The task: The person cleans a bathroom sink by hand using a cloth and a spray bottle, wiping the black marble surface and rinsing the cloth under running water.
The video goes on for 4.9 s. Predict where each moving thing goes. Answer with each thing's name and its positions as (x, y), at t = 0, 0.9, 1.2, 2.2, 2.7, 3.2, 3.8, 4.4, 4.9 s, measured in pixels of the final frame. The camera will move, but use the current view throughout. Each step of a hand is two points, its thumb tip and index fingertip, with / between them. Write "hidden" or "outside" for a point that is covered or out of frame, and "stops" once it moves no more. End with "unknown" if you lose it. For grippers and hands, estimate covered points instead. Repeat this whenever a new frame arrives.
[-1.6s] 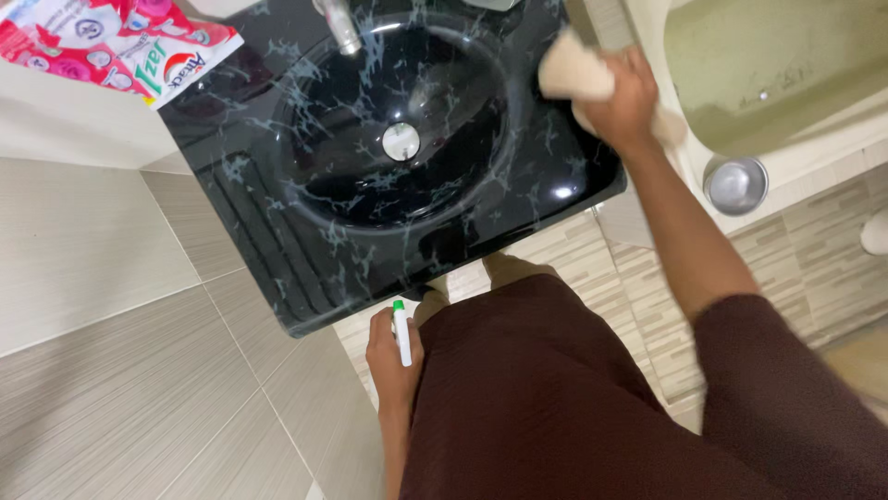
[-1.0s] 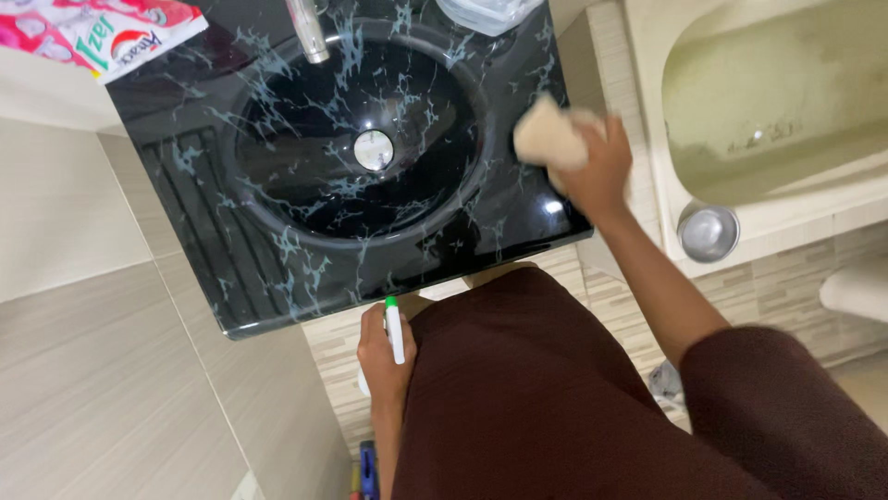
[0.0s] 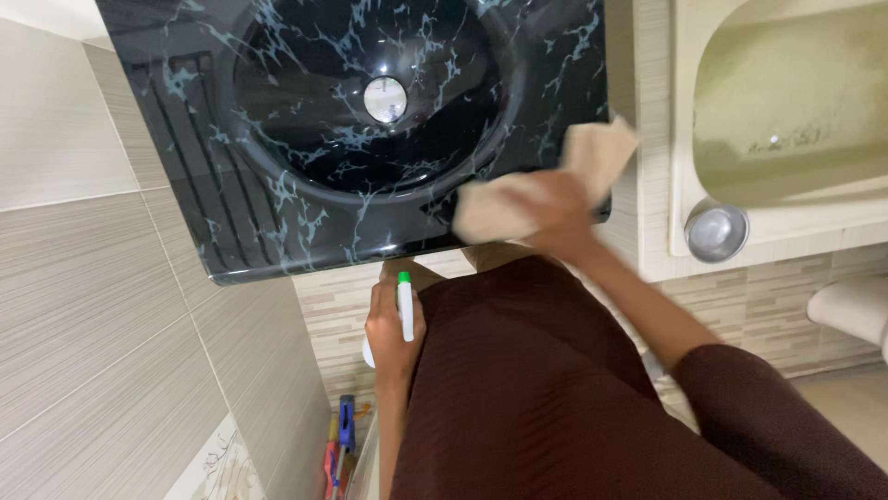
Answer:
beige cloth: (516, 203) (571, 160) (441, 240) (200, 236) (125, 172) (98, 106) (97, 140) (340, 271) (136, 128)
white spray bottle with green nozzle: (400, 314) (348, 313) (328, 303) (195, 374) (181, 373) (167, 384) (173, 388) (185, 358) (191, 383)
left hand: (408, 292)/(399, 278) (355, 290)/(345, 275) (333, 284)/(322, 268) (196, 349)/(184, 339) (184, 353)/(168, 339) (175, 365)/(157, 350) (182, 375)/(164, 357) (195, 344)/(183, 338) (189, 360)/(172, 351)
right hand: (504, 228)/(504, 195) (532, 192)/(540, 155) (428, 273)/(403, 245) (224, 248)/(177, 225) (152, 210)/(116, 176) (124, 149)/(81, 106) (120, 167)/(77, 129) (328, 290)/(323, 260) (160, 164)/(118, 127)

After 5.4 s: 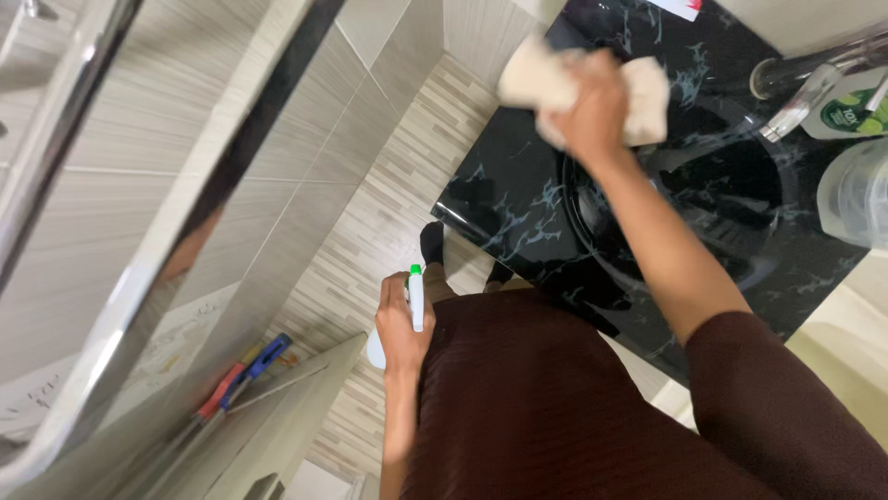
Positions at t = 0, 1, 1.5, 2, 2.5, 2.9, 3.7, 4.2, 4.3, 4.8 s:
beige cloth: (558, 86) (504, 155) (480, 175) (473, 223) (556, 322) (576, 318) (747, 455) (711, 361) (759, 399) (816, 385)
white spray bottle with green nozzle: (411, 306) (432, 333) (422, 322) (393, 305) (431, 342) (554, 423) outside outside outside outside
left hand: (419, 294)/(412, 273) (447, 323)/(441, 302) (436, 315)/(432, 290) (408, 299)/(410, 275) (444, 327)/(448, 308) (559, 406)/(558, 385) outside outside outside outside/(808, 483)
right hand: (539, 121)/(549, 82) (504, 179)/(490, 153) (477, 193)/(461, 163) (466, 239)/(454, 211) (542, 339)/(538, 307) (578, 341)/(580, 316) (733, 468)/(740, 449) (709, 381)/(718, 363) (757, 412)/(764, 397) (813, 404)/(817, 386)

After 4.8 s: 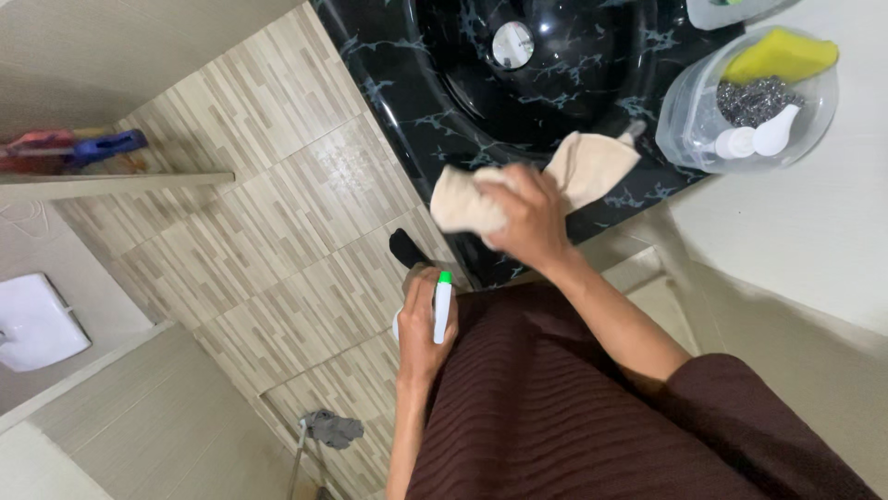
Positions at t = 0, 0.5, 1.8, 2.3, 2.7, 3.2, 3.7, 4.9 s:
beige cloth: (495, 193) (463, 162) (489, 211) (442, 203) (423, 112) (313, 9) (304, 25) outside
white spray bottle with green nozzle: (436, 311) (453, 283) (339, 269) (239, 230) (204, 223) (180, 74) outside outside
left hand: (446, 298)/(442, 273) (461, 266)/(454, 248) (359, 260)/(358, 235) (256, 222)/(257, 198) (224, 209)/(220, 188) (202, 63)/(199, 36) outside outside
right hand: (492, 220)/(491, 186) (460, 198)/(455, 162) (464, 220)/(482, 203) (422, 202)/(437, 187) (404, 127)/(417, 107) (291, 17)/outside (288, 48)/outside outside

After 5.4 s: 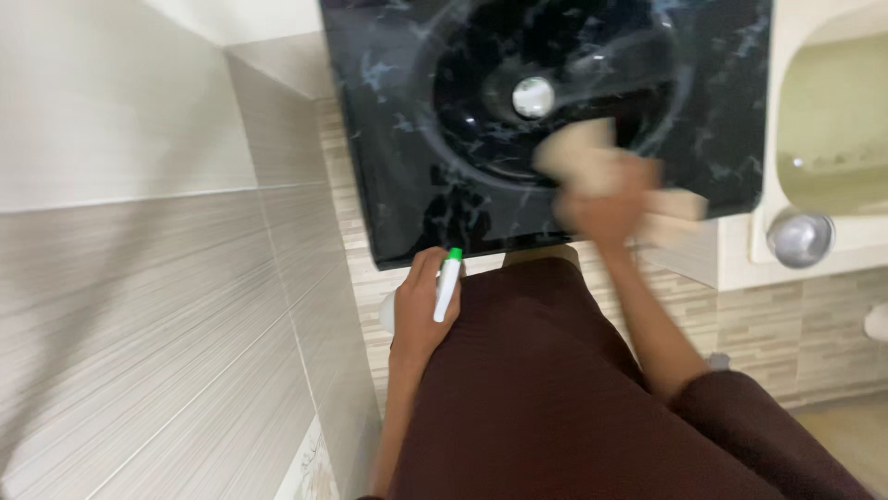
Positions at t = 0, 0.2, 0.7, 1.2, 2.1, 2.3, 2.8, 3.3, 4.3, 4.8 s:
beige cloth: (597, 169) (506, 214) (698, 143) (737, 112) (822, 38) (721, 167) (682, 153) (686, 140) (666, 177) (664, 156)
white spray bottle with green nozzle: (437, 290) (450, 280) (575, 259) (664, 229) (694, 223) (669, 222) (604, 233) (571, 207) (642, 157) (609, 171)
left hand: (454, 274)/(449, 253) (462, 261)/(457, 239) (602, 255)/(606, 221) (683, 218)/(683, 200) (707, 208)/(706, 191) (678, 206)/(676, 191) (612, 213)/(608, 202) (584, 189)/(576, 179) (661, 127)/(663, 107) (615, 145)/(603, 123)
right hand: (567, 190)/(593, 157) (495, 237)/(492, 203) (680, 170)/(706, 137) (727, 152)/(747, 109) (787, 65)/(828, 35) (701, 184)/(708, 153) (665, 177)/(675, 138) (673, 170)/(682, 128) (651, 202)/(660, 160) (647, 182)/(655, 140)

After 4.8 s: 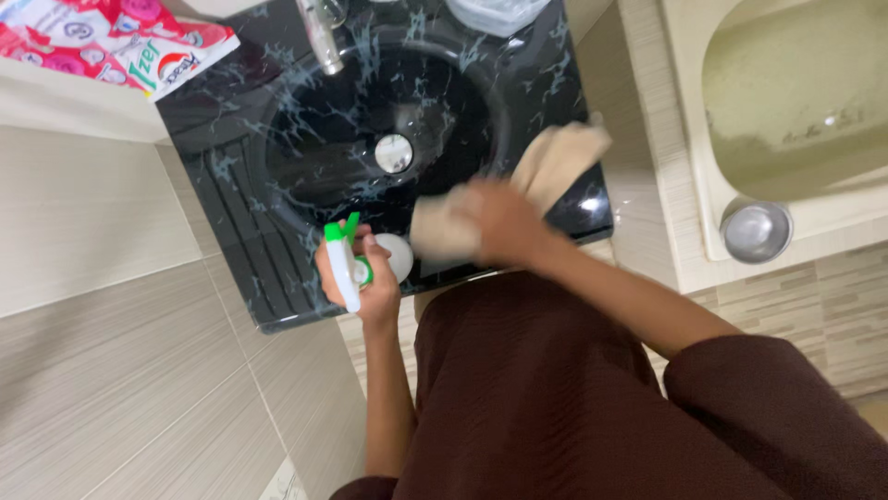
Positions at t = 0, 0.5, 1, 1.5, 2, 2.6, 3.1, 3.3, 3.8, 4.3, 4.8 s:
beige cloth: (483, 208) (508, 173) (503, 160) (484, 178) (453, 220) (462, 198) (491, 210) (457, 264) (526, 126) (525, 94) (535, 111)
white spray bottle with green nozzle: (364, 264) (367, 275) (364, 281) (313, 328) (247, 353) (230, 346) (224, 321) (231, 311) (254, 306) (266, 301) (267, 292)
left hand: (368, 239)/(343, 227) (372, 245)/(365, 245) (370, 254)/(361, 254) (311, 299)/(303, 305) (249, 319)/(249, 320) (232, 316)/(227, 324) (236, 292)/(229, 295) (242, 284)/(235, 288) (260, 278)/(249, 281) (270, 272)/(259, 279) (267, 264)/(258, 270)
right hand: (479, 232)/(464, 199) (514, 186)/(513, 158) (491, 185)/(499, 158) (469, 201)/(476, 173) (433, 251)/(434, 215) (444, 230)/(449, 199) (452, 237)/(461, 205) (452, 279)/(459, 242) (521, 152)/(542, 115) (517, 130)/(527, 95) (529, 143)/(538, 107)

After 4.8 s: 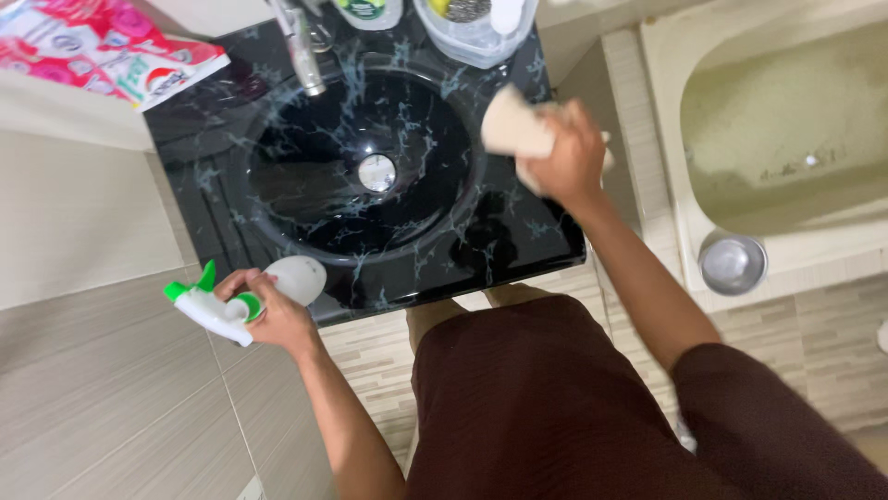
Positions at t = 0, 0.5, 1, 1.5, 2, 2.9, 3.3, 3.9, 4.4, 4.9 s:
beige cloth: (526, 131) (519, 192) (476, 275) (338, 332) (171, 275) (207, 317) (187, 346) (206, 365) (198, 336) (173, 295)
white spray bottle with green nozzle: (254, 300) (237, 314) (238, 338) (178, 391) (165, 407) (208, 469) (214, 473) (201, 465) (201, 460) (203, 454)
left hand: (256, 272)/(246, 277) (243, 286)/(237, 292) (243, 308)/(240, 311) (177, 363)/(168, 367) (162, 386)/(155, 389) (206, 449)/(195, 447) (211, 457)/(200, 449) (193, 448)/(183, 438) (199, 446)/(185, 432) (207, 435)/(191, 420)
right hand: (520, 161)/(529, 126) (494, 234)/(498, 197) (459, 307)/(440, 284) (344, 347)/(321, 341) (203, 291)/(171, 275) (229, 326)/(192, 330) (204, 376)/(171, 364) (215, 392)/(184, 392) (207, 357)/(178, 346) (195, 305)/(166, 289)

